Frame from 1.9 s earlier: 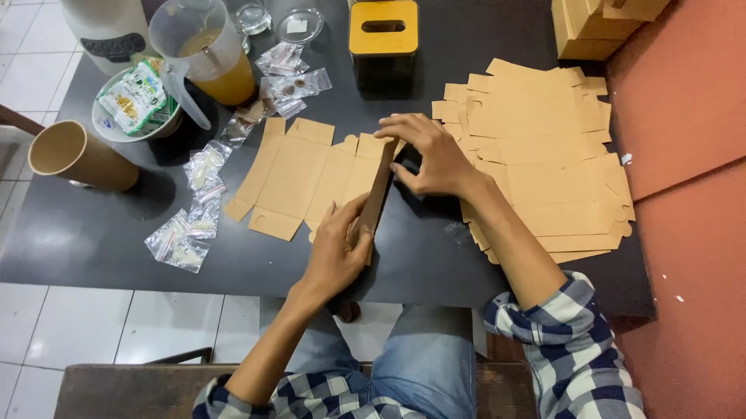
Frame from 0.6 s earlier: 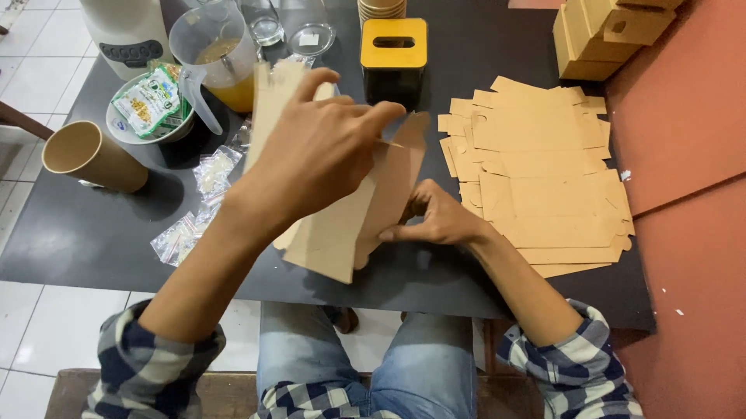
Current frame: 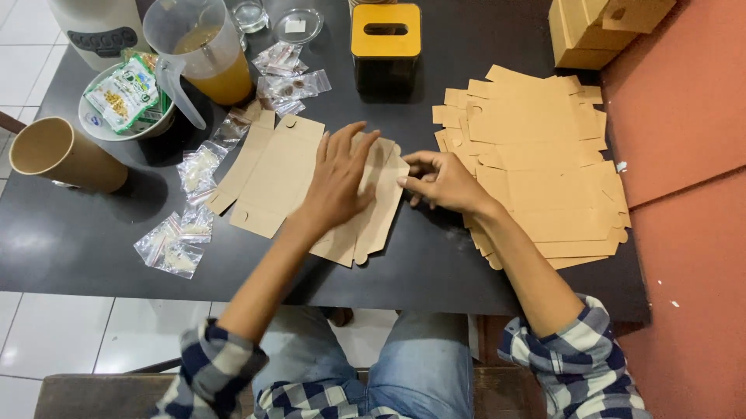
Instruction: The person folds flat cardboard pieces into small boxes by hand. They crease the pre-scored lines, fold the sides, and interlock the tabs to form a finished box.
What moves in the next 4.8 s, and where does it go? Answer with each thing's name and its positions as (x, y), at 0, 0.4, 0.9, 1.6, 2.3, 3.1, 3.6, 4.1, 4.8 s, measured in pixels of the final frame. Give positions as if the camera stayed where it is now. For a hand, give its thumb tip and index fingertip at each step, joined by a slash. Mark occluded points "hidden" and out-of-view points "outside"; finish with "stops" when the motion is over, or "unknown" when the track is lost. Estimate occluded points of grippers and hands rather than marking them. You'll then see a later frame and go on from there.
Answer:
flat brown cardboard box blank: (310, 186) (309, 192) (312, 179) (307, 174) (315, 165) stops
left hand: (368, 187)/(377, 134) (395, 223)/(374, 188) (385, 232)/(374, 201) (380, 233)/(373, 208) (383, 223)/(384, 214) stops
right hand: (401, 184)/(396, 164) (406, 176)/(405, 171) (393, 219)/(394, 216) (382, 214)/(367, 159) (386, 223)/(367, 155) (391, 218)/(367, 154) (399, 223)/(368, 153) (399, 224)/(370, 154) (377, 205)/(370, 155)

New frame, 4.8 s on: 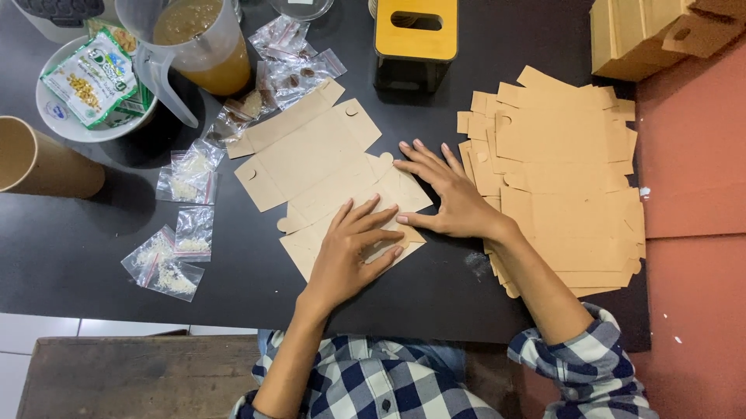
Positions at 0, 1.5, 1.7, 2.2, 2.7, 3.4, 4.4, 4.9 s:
left hand: (404, 252)/(405, 236) (401, 253)/(403, 237) (401, 253)/(405, 238) (402, 254)/(404, 238) (403, 252)/(404, 238) (312, 273)/(324, 253) (342, 275)/(325, 244) (341, 266)/(327, 237)
right hand: (396, 224)/(390, 166) (402, 228)/(393, 168) (399, 225)/(392, 169) (408, 239)/(392, 168) (408, 239)/(391, 170) (399, 223)/(391, 180) (370, 252)/(348, 233) (355, 276)/(343, 233)

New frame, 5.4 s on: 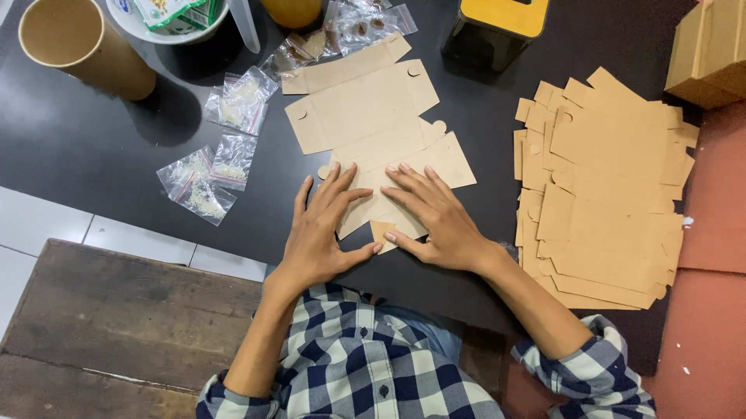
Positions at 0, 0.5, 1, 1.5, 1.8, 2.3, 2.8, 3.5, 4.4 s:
left hand: (382, 248)/(374, 192) (377, 227)/(369, 192) (380, 244)/(371, 191) (381, 238)/(371, 192) (378, 225)/(369, 192) (378, 226)/(369, 192) (383, 248)/(371, 191) (379, 232)/(371, 193) (386, 253)/(372, 192)

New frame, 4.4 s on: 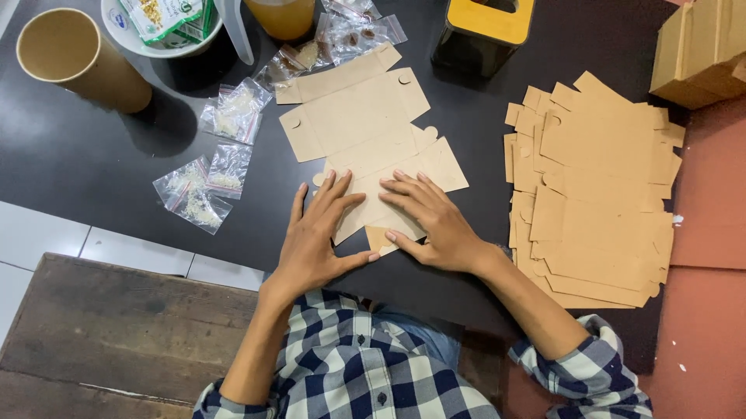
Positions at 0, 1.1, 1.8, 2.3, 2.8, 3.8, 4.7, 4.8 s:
left hand: (381, 257)/(366, 197) (382, 251)/(367, 199) (371, 230)/(365, 201) (369, 246)/(379, 224) (358, 251)/(363, 243) (341, 215)/(335, 211) (434, 249)/(409, 190) (434, 248)/(409, 190)
right hand: (384, 235)/(378, 199) (385, 235)/(379, 198) (454, 197)/(421, 187) (456, 210)/(433, 205) (460, 207)/(443, 200) (409, 219)/(422, 213) (427, 200)/(424, 193) (421, 201)/(427, 174)

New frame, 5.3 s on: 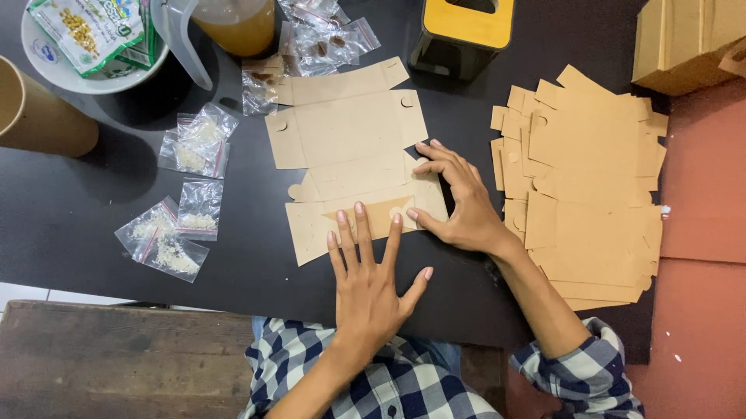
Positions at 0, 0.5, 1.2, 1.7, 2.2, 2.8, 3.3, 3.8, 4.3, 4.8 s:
left hand: (430, 268)/(398, 211) (430, 268)/(397, 212) (431, 268)/(398, 212) (431, 269)/(398, 213) (433, 273)/(397, 215) (424, 274)/(388, 217) (380, 266)/(339, 227) (360, 258)/(328, 220) (331, 223)/(322, 206) (338, 237)/(325, 202)
right hand: (410, 213)/(415, 173) (412, 221)/(411, 171) (409, 216)/(410, 167) (412, 205)/(412, 167) (409, 228)/(405, 174) (405, 199)/(405, 172) (393, 213)/(345, 216) (387, 216)/(346, 226) stops

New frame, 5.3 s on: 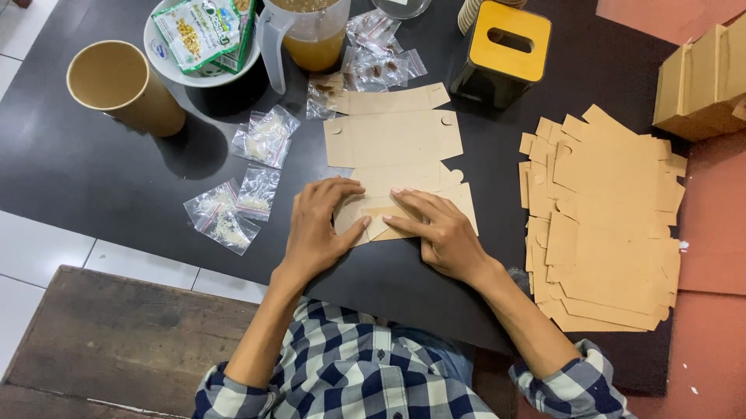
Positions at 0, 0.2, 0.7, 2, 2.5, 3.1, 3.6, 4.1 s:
left hand: (366, 219)/(363, 193) (367, 226)/(364, 190) (368, 231)/(362, 189) (367, 218)/(364, 192) (375, 239)/(372, 197) (378, 221)/(370, 206) (382, 234)/(378, 219) (394, 250)/(405, 223)
right hand: (421, 218)/(384, 221) (421, 218)/(384, 221) (421, 218)/(386, 222) (421, 218)/(387, 223) (420, 223)/(386, 223) (417, 229)/(389, 218) (439, 211)/(435, 178) (444, 191)/(459, 164)

